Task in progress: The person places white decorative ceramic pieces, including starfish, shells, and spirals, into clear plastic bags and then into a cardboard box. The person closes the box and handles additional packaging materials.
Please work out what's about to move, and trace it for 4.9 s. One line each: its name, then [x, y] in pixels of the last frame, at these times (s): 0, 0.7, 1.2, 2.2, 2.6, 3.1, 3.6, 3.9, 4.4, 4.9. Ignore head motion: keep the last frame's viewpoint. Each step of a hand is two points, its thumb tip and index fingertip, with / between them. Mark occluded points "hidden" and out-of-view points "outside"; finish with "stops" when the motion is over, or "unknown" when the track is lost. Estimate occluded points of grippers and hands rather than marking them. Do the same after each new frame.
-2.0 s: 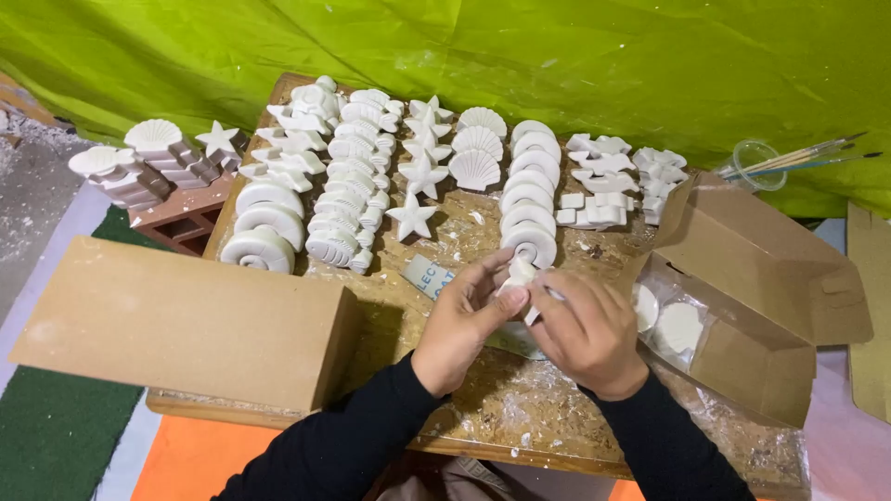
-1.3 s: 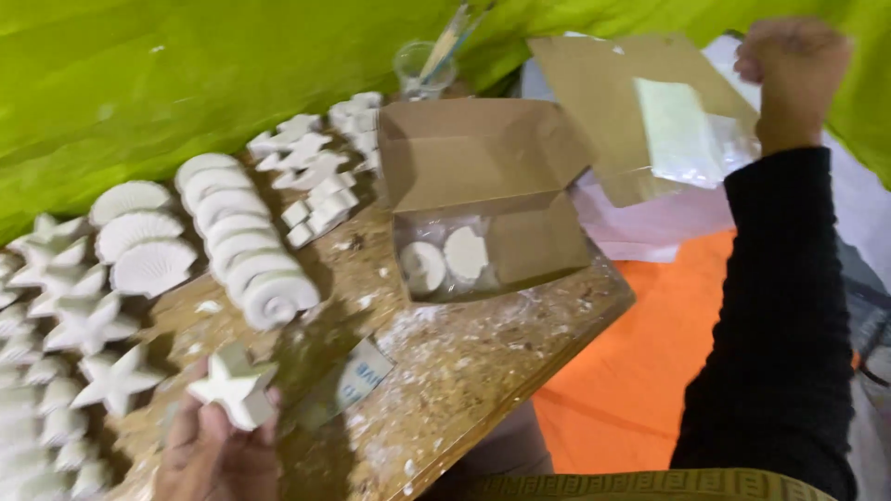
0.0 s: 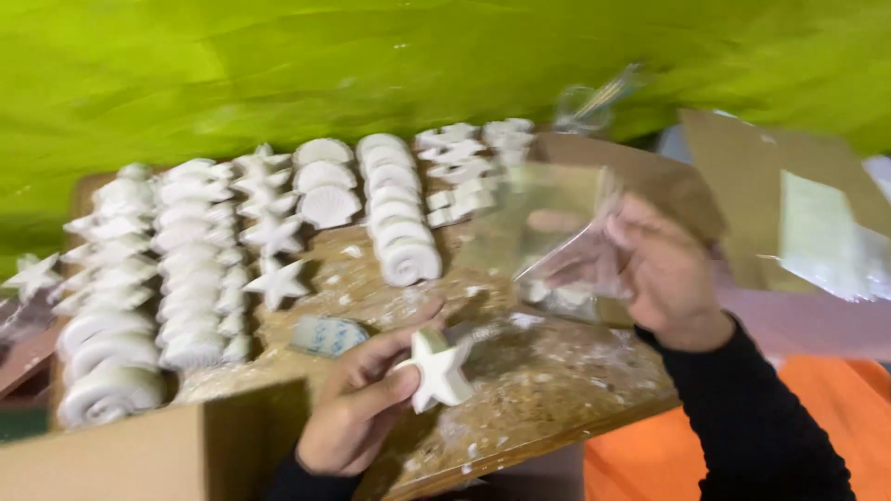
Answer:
white ceramic starfish: [436, 369] [401, 363] [426, 355] [513, 343] [476, 312] [465, 351] [455, 361] [452, 348] [442, 363] [446, 384]
clear plastic bag: [560, 234] [463, 323] [428, 319] [423, 345] [406, 361] [397, 375] [407, 378] [401, 377] [424, 420] [433, 429]
left hand: [420, 378]/[438, 331] [379, 375]/[399, 310] [422, 380]/[411, 320] [405, 372]/[394, 391] [391, 380]/[395, 388] [393, 389]/[402, 384] [371, 386]/[392, 380] [369, 391]/[380, 365] [402, 377]/[397, 375] [411, 372]/[407, 371]
right hand: [608, 216]/[606, 242] [498, 310]/[484, 324] [442, 381]/[437, 322] [533, 370]/[509, 314] [489, 344]/[483, 287] [482, 373]/[464, 320] [475, 382]/[451, 326] [469, 369]/[448, 317] [464, 380]/[453, 325] [468, 401]/[449, 355]

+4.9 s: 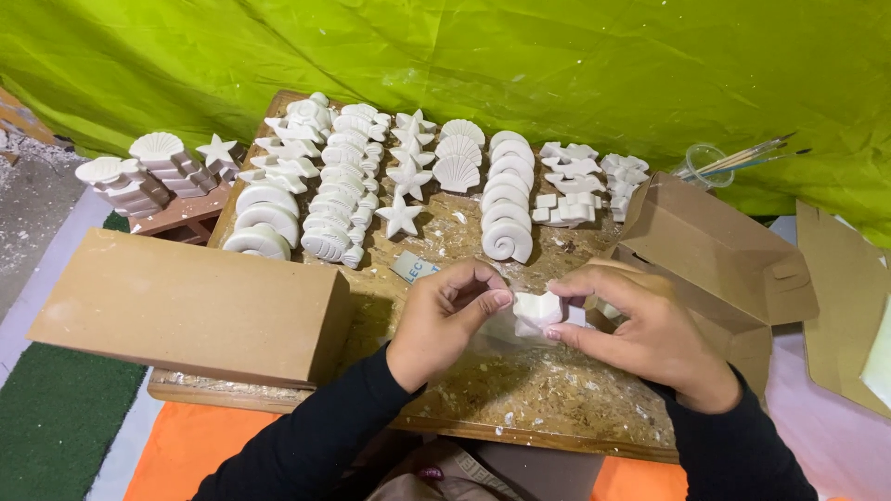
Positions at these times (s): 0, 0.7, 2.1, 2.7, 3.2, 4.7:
white ceramic starfish: [539, 313] [556, 313] [587, 378] [573, 364] [559, 299] [535, 296]
clear plastic bag: [512, 348] [523, 352] [529, 359] [522, 358] [527, 357] [522, 304]
left hand: [509, 296]/[506, 295] [524, 302]/[518, 281] [496, 317]/[509, 315] [509, 305]/[480, 319] [519, 299]/[488, 330] [504, 297]/[509, 298]
right hand: [552, 333]/[550, 291] [564, 305]/[546, 275] [572, 372]/[561, 358] [564, 366]/[551, 335] [580, 319]/[606, 290] [540, 307]/[537, 296]

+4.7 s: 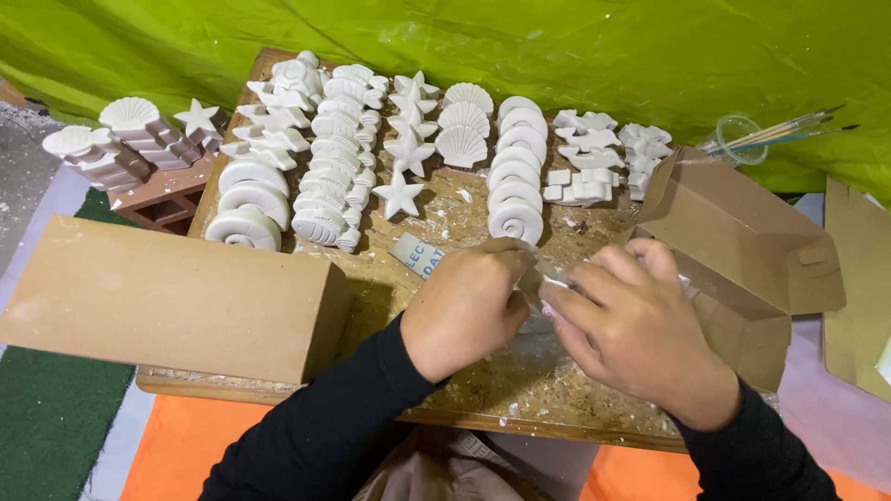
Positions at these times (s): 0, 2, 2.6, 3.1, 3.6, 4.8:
white ceramic starfish: [548, 292] hidden [543, 253] [547, 259] [544, 273] [549, 259]
clear plastic bag: [533, 299] [670, 244] [573, 198] [568, 215] [597, 231] [581, 224]
left hand: [513, 289]/[518, 291] [679, 240]/[719, 174] [527, 240]/[528, 230] [547, 272]/[538, 239] [540, 282]/[535, 241] [523, 263]/[509, 202]
right hand: [554, 304]/[550, 292] [587, 256]/[555, 252] [557, 249]/[546, 225] [584, 236]/[577, 257] [686, 236]/[692, 196] [632, 193]/[628, 163]

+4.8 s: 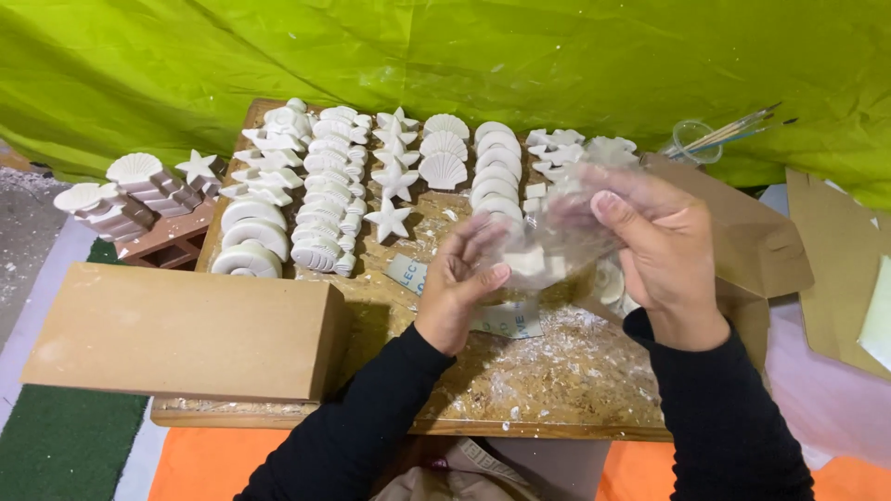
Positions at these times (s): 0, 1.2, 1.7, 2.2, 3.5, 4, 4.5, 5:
white ceramic starfish: [532, 264] [516, 301] [509, 305] [501, 304] hidden [510, 268] [523, 264] [513, 284]
clear plastic bag: [557, 230] [538, 287] [515, 315] [510, 344] [489, 308] [518, 269] [534, 261] [530, 257]
left hand: [509, 270]/[491, 218] [502, 245]/[503, 258] [504, 323]/[489, 340] [498, 348]/[517, 332] [465, 311]/[481, 294] [517, 246]/[530, 234] [521, 226]/[528, 216] [507, 260]/[524, 258]
right hand: [597, 198]/[590, 172] [567, 265]/[550, 254] [562, 328]/[545, 317] [557, 393]/[538, 363] [497, 285]/[477, 268] [540, 255]/[535, 245] [552, 243]/[555, 235] [559, 258]/[563, 248]

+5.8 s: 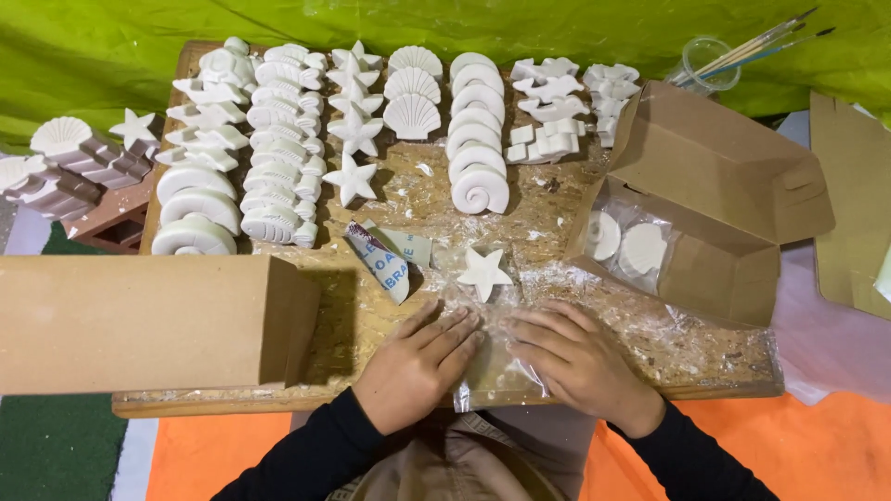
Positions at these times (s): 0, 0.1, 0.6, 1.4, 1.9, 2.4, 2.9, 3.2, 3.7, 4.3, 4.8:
clear plastic bag: [490, 331] [489, 326] [497, 328] [496, 327] [497, 326] [497, 326] [500, 325] [489, 324] [493, 324] [529, 300] [523, 258]
bagged white ceramic shell: [643, 248] [643, 248] [643, 248] [651, 262] [666, 258] [652, 259] stops
left hand: [468, 353]/[478, 335] [463, 352]/[475, 336] [462, 354]/[481, 337] [454, 356]/[475, 338] [453, 353]/[476, 339] [454, 355]/[476, 338] [457, 353]/[475, 340] [469, 377]/[475, 358] [475, 352]/[471, 347] [494, 247]/[501, 256] [493, 234]/[502, 231]
right hand: [527, 360]/[510, 348] [527, 359]/[509, 345] [688, 253]/[671, 226] [648, 290]/[666, 245] [656, 283]/[670, 239] [651, 279]/[658, 231] [566, 386]/[547, 329] [536, 391]/[514, 375] [491, 285]/[473, 243] [608, 239]/[525, 196] [556, 253]/[555, 227]

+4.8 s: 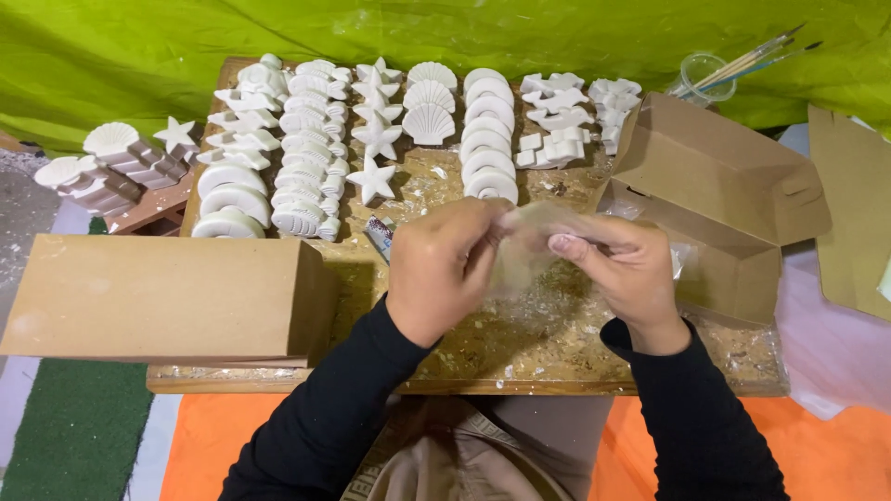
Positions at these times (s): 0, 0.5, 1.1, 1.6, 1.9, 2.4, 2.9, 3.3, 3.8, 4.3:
clear plastic bag: [526, 248] [507, 225] [488, 312] stops
left hand: [498, 225]/[506, 221] [490, 220]/[495, 229] [467, 375]/[478, 340] [485, 378]/[486, 288] [483, 386]/[482, 303] [469, 372]/[487, 344] [446, 355]/[446, 351] [460, 359]/[477, 324] [460, 360]/[470, 328] [457, 359]/[463, 350]
right hand: [557, 245]/[555, 221] [546, 231]/[532, 215] [537, 355]/[507, 344] [510, 361]/[497, 293] [514, 364]/[496, 305] [521, 416]/[504, 344] [511, 386]/[505, 351] [509, 366]/[500, 345] [511, 365]/[487, 324] [521, 369]/[507, 356]

